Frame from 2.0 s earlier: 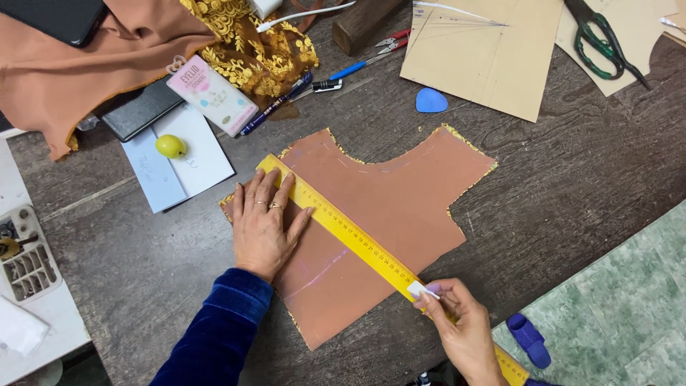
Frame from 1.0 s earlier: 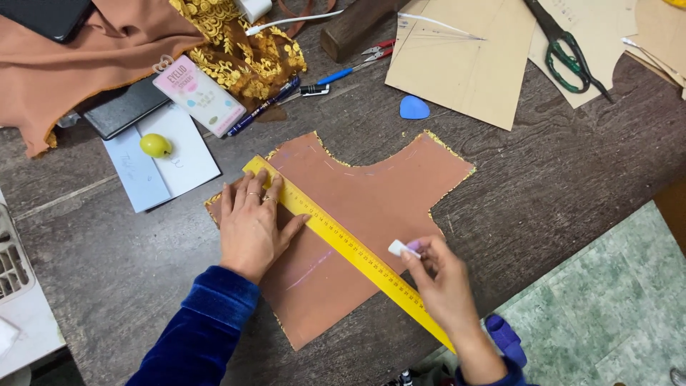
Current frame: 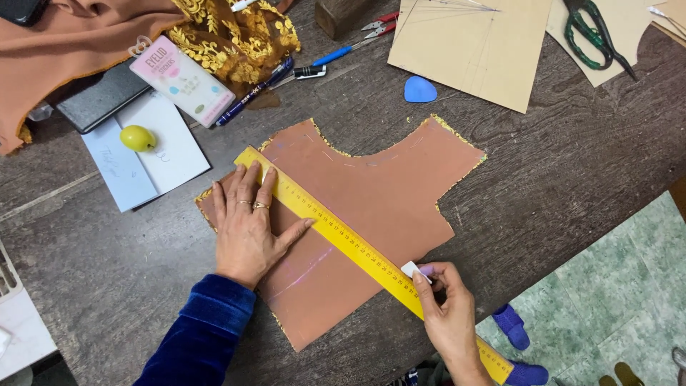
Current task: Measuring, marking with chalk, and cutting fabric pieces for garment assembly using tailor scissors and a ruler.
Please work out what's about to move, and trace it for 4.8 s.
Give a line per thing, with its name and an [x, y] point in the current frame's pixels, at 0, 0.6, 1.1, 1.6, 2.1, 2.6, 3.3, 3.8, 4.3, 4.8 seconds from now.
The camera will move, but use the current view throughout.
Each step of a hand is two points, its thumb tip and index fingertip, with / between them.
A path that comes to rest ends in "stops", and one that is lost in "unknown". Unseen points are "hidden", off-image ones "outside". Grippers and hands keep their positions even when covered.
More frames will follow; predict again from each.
white tailor's chalk: [414, 271] [457, 207] [442, 144] [329, 146] [286, 131] [274, 137] [308, 162] [305, 167] [333, 190] [356, 212]
brown bodice fabric piece with gold lace: [343, 216] [343, 216] [339, 215] [311, 247] [320, 242] [318, 244] [313, 244] stops
left hand: [310, 223]/[272, 169] [306, 218]/[277, 172] [308, 218]/[279, 174] [306, 219]/[276, 178] [302, 222]/[275, 184] [291, 219]/[276, 199] [306, 222]/[276, 193] [316, 233]/[274, 188] stops
right hand: [418, 275]/[419, 276] [457, 215]/[465, 207] [442, 153]/[451, 145] [335, 148]/[334, 140] [286, 140]/[276, 133] [273, 146]/[264, 143] [308, 173]/[299, 171] [303, 176]/[298, 175] [334, 198]/[325, 198] [358, 219]/[351, 221]

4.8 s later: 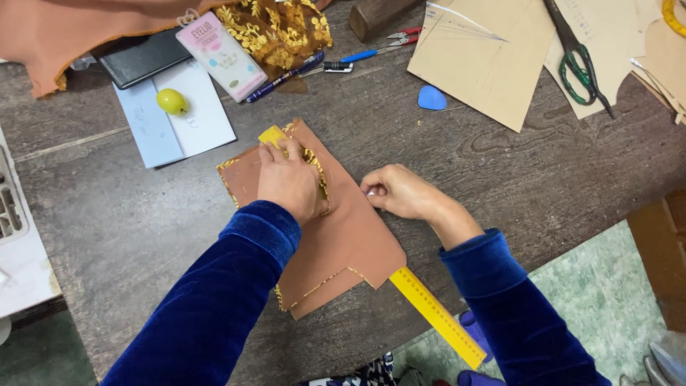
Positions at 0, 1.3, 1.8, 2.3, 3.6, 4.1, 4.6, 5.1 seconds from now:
long yellow ruler: [368, 241] [366, 237] [365, 237] [360, 234] [371, 236] [368, 233] [284, 281] [272, 291]
white tailor's chalk: [370, 193] [327, 305] [329, 301] [378, 235] [453, 218] [468, 295] [423, 228] [372, 183]
brown bodice fabric piece with gold lace: [317, 221] [315, 224] [314, 223] [310, 219] [335, 209] stops
left hand: [332, 210]/[294, 162] [330, 198]/[303, 174] [332, 200]/[304, 175] [324, 199]/[295, 166] [337, 206]/[299, 159] [341, 206]/[303, 167] [312, 306]/[308, 255] [297, 291]/[288, 257]
right hand: [371, 199]/[364, 201] [326, 306]/[311, 279] [330, 300]/[316, 288] [380, 243]/[385, 239] [461, 224]/[466, 223] [468, 299]/[476, 303] [427, 233]/[433, 231] [377, 185]/[384, 183]

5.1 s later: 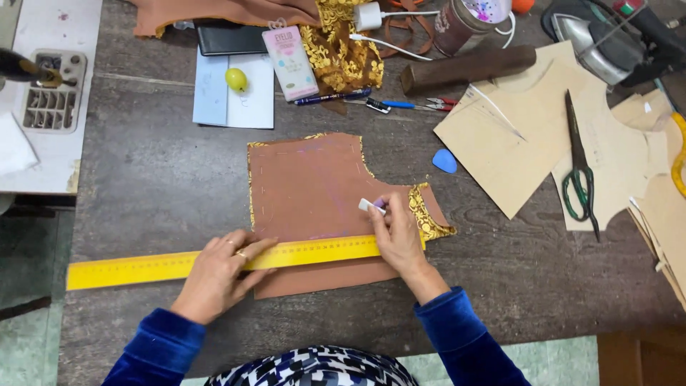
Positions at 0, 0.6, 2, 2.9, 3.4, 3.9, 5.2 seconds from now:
long yellow ruler: [249, 259] [208, 264] [208, 262] [208, 262] [206, 262] [204, 263] [214, 262]
white tailor's chalk: [369, 206] [370, 210] [364, 223] [365, 223] [364, 223] [361, 224] [342, 142]
left hand: [269, 270]/[274, 238] [236, 273]/[233, 240] [241, 271]/[238, 239] [242, 271]/[236, 238] [242, 271]/[236, 238] [350, 265]/[348, 236] [345, 256]/[349, 236]
right hand: [371, 208]/[378, 210] [370, 212]/[372, 211] [363, 223]/[361, 218] [363, 223]/[361, 218] [361, 224]/[360, 218] [362, 225]/[358, 221] [338, 140]/[349, 141]

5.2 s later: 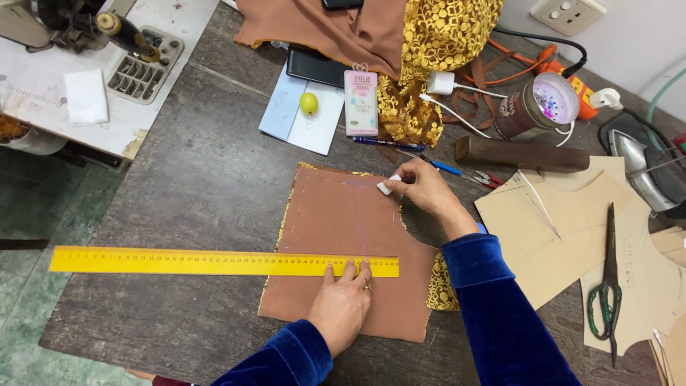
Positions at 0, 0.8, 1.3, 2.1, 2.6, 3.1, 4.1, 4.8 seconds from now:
long yellow ruler: [229, 263] [230, 262] [226, 263] [227, 261] [228, 261] [228, 260] [227, 259] [257, 322]
white tailor's chalk: [387, 186] [381, 191] [383, 197] [393, 197] [391, 209] [396, 205] [383, 209] [391, 221]
left hand: [357, 298]/[365, 278] [359, 296]/[366, 277] [354, 302]/[366, 278] [355, 301]/[368, 279] [357, 301]/[367, 282] [359, 296]/[369, 277] [203, 273]/[197, 247] [245, 326]/[234, 325]
right hand: [384, 183]/[393, 187] [376, 190]/[387, 196] [385, 193]/[388, 196] [393, 192]/[396, 197] [389, 205]/[397, 210] [400, 202]/[398, 207] [391, 204]/[389, 205] [396, 222]/[399, 215]

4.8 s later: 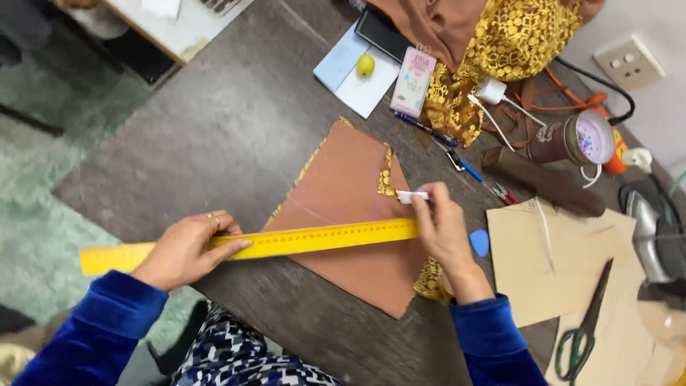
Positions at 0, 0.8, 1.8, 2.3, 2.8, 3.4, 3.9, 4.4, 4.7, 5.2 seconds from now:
long yellow ruler: [257, 244] [263, 270] [264, 265] [269, 257] [267, 258] [265, 260] [266, 261] [262, 264] [271, 251] [280, 246]
white tailor's chalk: [409, 196] [368, 131] [354, 135] [351, 136] [351, 137] [352, 137] [351, 137] [302, 147] [247, 209] [248, 234]
left hand: [245, 245]/[235, 242] [269, 286]/[250, 273] [271, 276]/[253, 261] [274, 274]/[258, 252] [272, 275]/[261, 254] [283, 261]/[271, 246] [326, 223]/[325, 208] [325, 217]/[326, 206] [326, 220]/[329, 211] [340, 204]/[337, 196]
right hand: [414, 198]/[419, 193] [370, 133]/[372, 130] [355, 139]/[358, 133] [352, 138]/[357, 133] [352, 139]/[356, 135] [353, 139]/[357, 134] [352, 139]/[356, 134] [303, 147]/[302, 137] [247, 211]/[242, 205] [249, 239]/[244, 240]

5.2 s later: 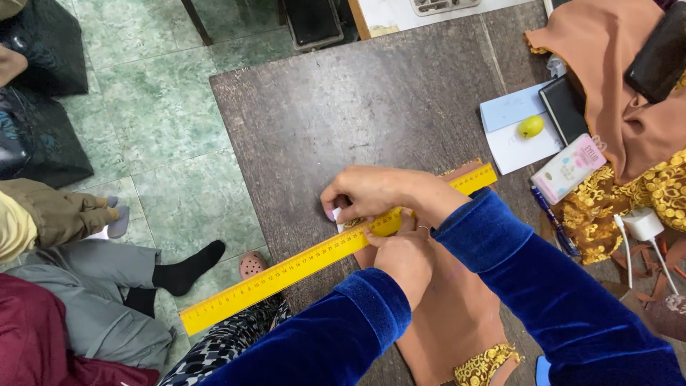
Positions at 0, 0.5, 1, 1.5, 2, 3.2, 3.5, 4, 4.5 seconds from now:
long yellow ruler: [343, 244] [345, 244] [343, 246] [345, 245] [346, 247] [358, 242] [358, 242] [340, 249] [331, 256]
white tailor's chalk: [340, 218] [342, 217] [356, 206] [372, 200] [379, 198] [394, 191] [394, 191] [404, 185] [418, 182]
left hand: [426, 243]/[425, 233] [413, 246]/[418, 238] [406, 252]/[414, 234] [407, 252]/[414, 233] [409, 252]/[415, 235] [417, 252]/[422, 243] [415, 252]/[421, 244] [415, 247]/[415, 241] [404, 251]/[413, 242]
right hand: [338, 222]/[332, 221] [346, 223]/[343, 223] [362, 217]/[357, 218] [378, 208]/[372, 211] [386, 205]/[380, 209] [396, 199]/[392, 199] [396, 199]/[390, 200] [406, 192]/[401, 192] [426, 186]/[418, 190]

